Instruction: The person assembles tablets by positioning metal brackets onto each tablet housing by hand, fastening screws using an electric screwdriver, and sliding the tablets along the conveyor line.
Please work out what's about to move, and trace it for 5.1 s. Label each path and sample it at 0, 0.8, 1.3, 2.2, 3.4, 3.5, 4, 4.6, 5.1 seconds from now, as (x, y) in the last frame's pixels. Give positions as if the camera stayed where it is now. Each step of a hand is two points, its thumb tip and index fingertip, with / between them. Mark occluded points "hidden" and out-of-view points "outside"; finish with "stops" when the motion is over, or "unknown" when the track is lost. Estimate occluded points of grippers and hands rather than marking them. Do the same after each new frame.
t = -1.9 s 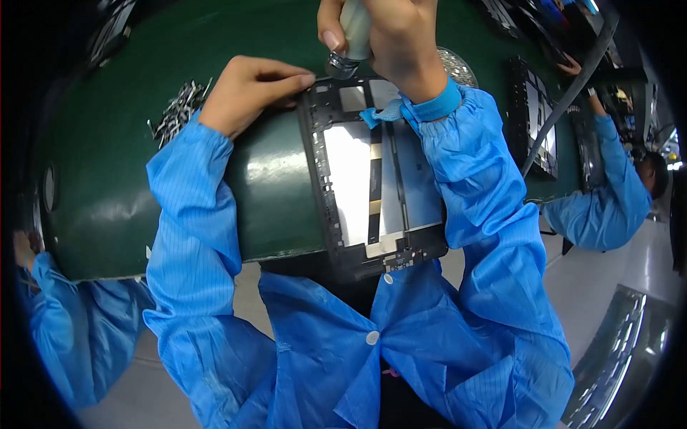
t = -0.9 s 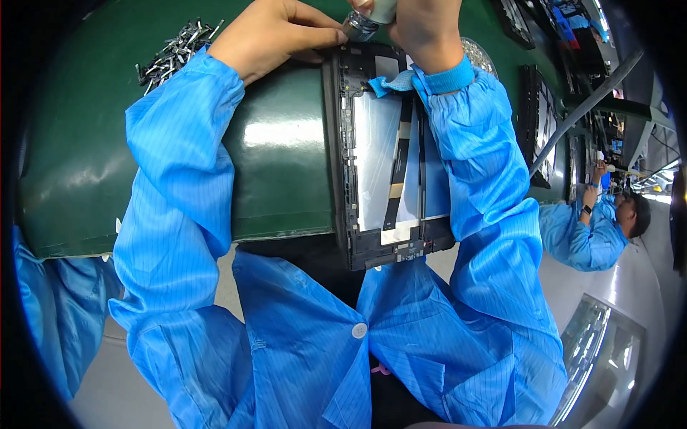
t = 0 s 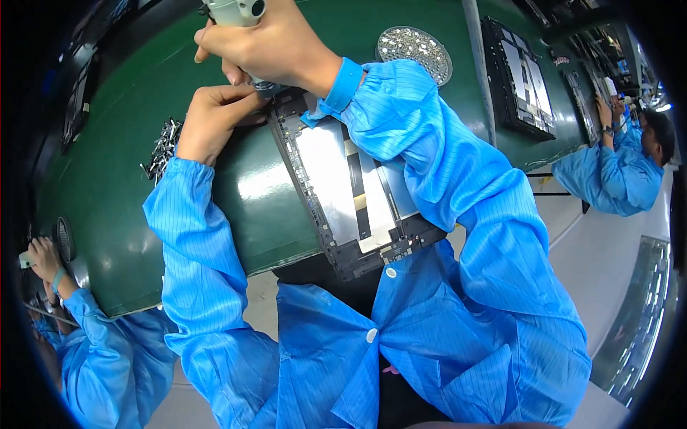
white electric screwdriver: (238, 15) (243, 12) (252, 34) (255, 76) (261, 84) (261, 79) outside outside outside
black tablet housing with silver panels: (356, 184) (356, 184) (356, 184) (356, 184) (356, 184) (356, 184) (356, 184) (261, 49) outside
left hand: (260, 97)/(264, 95) (259, 101)/(265, 98) (261, 95)/(266, 91) (259, 94)/(265, 91) (257, 95)/(262, 91) (256, 93)/(261, 90) (240, 131)/(226, 115) (260, 115)/(244, 81) outside
right hand: (206, 44)/(211, 55) outside/(200, 16) outside/(208, 21) (193, 41)/(204, 55) (201, 31)/(214, 45) (203, 35)/(207, 41) (193, 36)/(205, 42) outside outside

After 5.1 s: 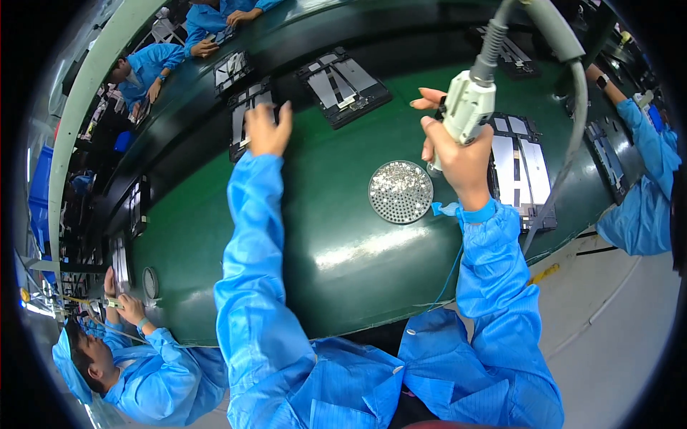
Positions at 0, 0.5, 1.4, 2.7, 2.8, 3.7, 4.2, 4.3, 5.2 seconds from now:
white electric screwdriver: (464, 112) (447, 114) (454, 105) (441, 123) (444, 132) (408, 173) (404, 175) (414, 176) (427, 184)
black tablet housing with silver panels: (251, 116) (223, 188) stops
black tablet housing with silver panels: (343, 88) (335, 78) (348, 272) (351, 278) stops
left hand: (292, 108)/(271, 106) (322, 74)/(309, 82) (333, 284)/(307, 257) (292, 212)/(292, 205) (292, 211)/(293, 203) (288, 224)/(291, 216) (285, 223)/(289, 214) (282, 223)/(286, 214) (279, 222)/(284, 213)
right hand: (429, 121)/(423, 94) (413, 131)/(407, 107) (416, 114)/(411, 96) (409, 129)/(399, 113) (414, 124)/(405, 108) (385, 137)/(383, 140) (386, 134)/(380, 141) (395, 140)/(390, 147) (411, 149)/(407, 154)

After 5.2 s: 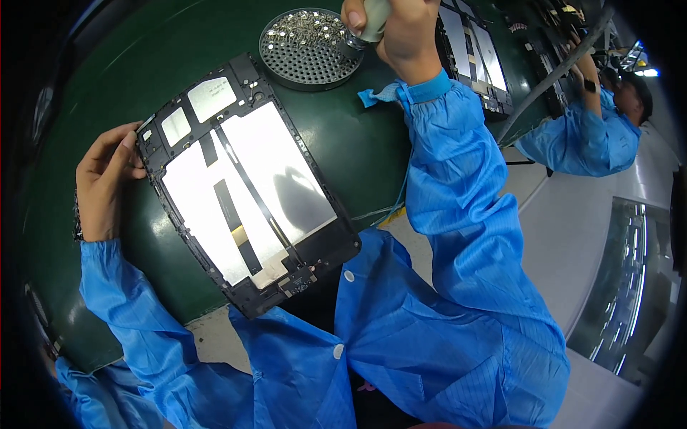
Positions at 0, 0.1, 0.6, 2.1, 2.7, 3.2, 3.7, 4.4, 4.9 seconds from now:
white electric screwdriver: (374, 19) (374, 20) (360, 5) (111, 86) (99, 96) (86, 110) (113, 100) (119, 130) (124, 133)
small metal bracket: (144, 122) (145, 122) (154, 124) (164, 123) (152, 130) (153, 133) (153, 111) (173, 115) (166, 121)
left hand: (128, 138)/(136, 125) (129, 137)/(137, 124) (138, 137)/(146, 126) (164, 135)/(153, 120) (155, 142)/(143, 130) (156, 148)/(144, 131) (145, 123)/(155, 113) (157, 128)/(165, 121) (157, 124)/(165, 122)

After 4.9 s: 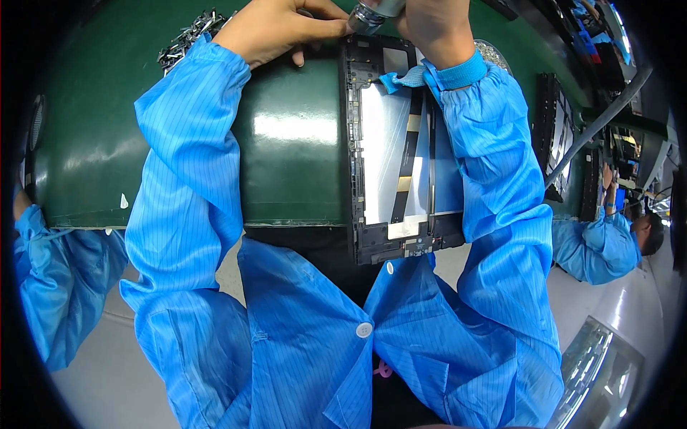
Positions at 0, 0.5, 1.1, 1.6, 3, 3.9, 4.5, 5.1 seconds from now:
white electric screwdriver: (375, 12) (368, 12) (361, 16) (370, 5) (604, 88) (583, 70) (572, 71) (585, 70)
black tablet housing with silver panels: (408, 152) (408, 152) (408, 152) (408, 152) outside outside stops
black tablet housing with silver panels: hidden hidden hidden hidden outside outside (412, 127) (406, 128)
left hand: (346, 28)/(344, 33) (344, 29)/(340, 34) (331, 32)/(335, 31) (332, 32)/(331, 31) outside outside (332, 134)/(292, 83) (348, 147)/(322, 102)
right hand: outside outside outside outside (586, 66)/(587, 45) (565, 55)/(565, 40) (560, 44)/(558, 33) (559, 46)/(556, 28)

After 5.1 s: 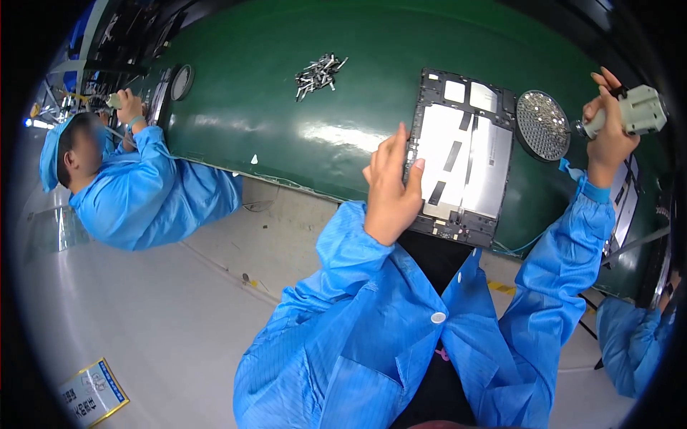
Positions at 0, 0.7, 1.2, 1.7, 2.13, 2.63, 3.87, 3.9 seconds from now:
white electric screwdriver: (631, 113) (629, 112) (628, 115) (623, 111) (620, 116) (584, 132) (587, 142) (587, 142)
small metal bracket: hidden (300, 79) (283, 73) (409, 54) (428, 70) (416, 71) stops
left hand: (419, 165)/(405, 128) (293, 75)/(289, 74) (272, 72)/(272, 68) (403, 56)/(408, 50) (415, 71)/(421, 65) (404, 72)/(406, 68) stops
right hand: (604, 89)/(602, 70) (600, 90)/(598, 69) (601, 90)/(598, 71) (598, 93)/(596, 74) (607, 90)/(603, 71) (595, 88)/(591, 84) (592, 107)/(578, 105) (592, 107)/(578, 105)

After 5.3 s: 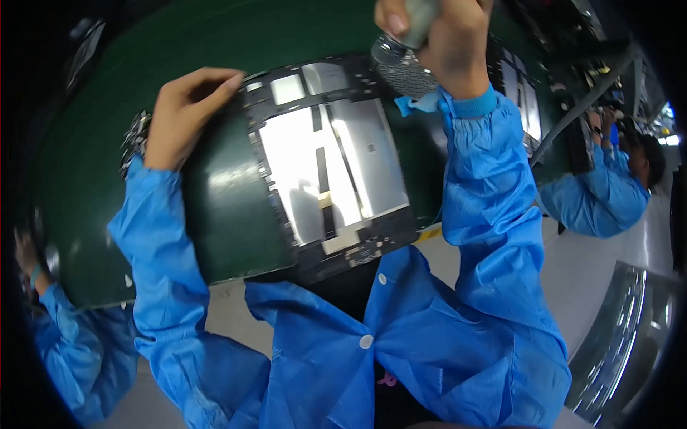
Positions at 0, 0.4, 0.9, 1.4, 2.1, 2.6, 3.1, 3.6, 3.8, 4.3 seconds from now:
white electric screwdriver: (413, 24) (234, 51) (236, 67) (241, 66) (234, 63) outside outside (536, 23) (513, 27) (512, 33)
black tablet housing with silver panels: (331, 169) (331, 169) (331, 169) (331, 169) (331, 169) (331, 169) (288, 90) outside outside outside
left hand: (234, 83)/(238, 79) (245, 82)/(248, 74) (242, 78)/(247, 69) (242, 81)/(246, 70) (236, 84)/(239, 74) (225, 110)/(215, 93) (305, 177)/(268, 124) (219, 4)/outside outside (419, 100)/(398, 13)
right hand: outside outside/(179, 4) outside/(187, 16) outside/(187, 2) outside/(195, 20) (185, 18)/(190, 22) unknown

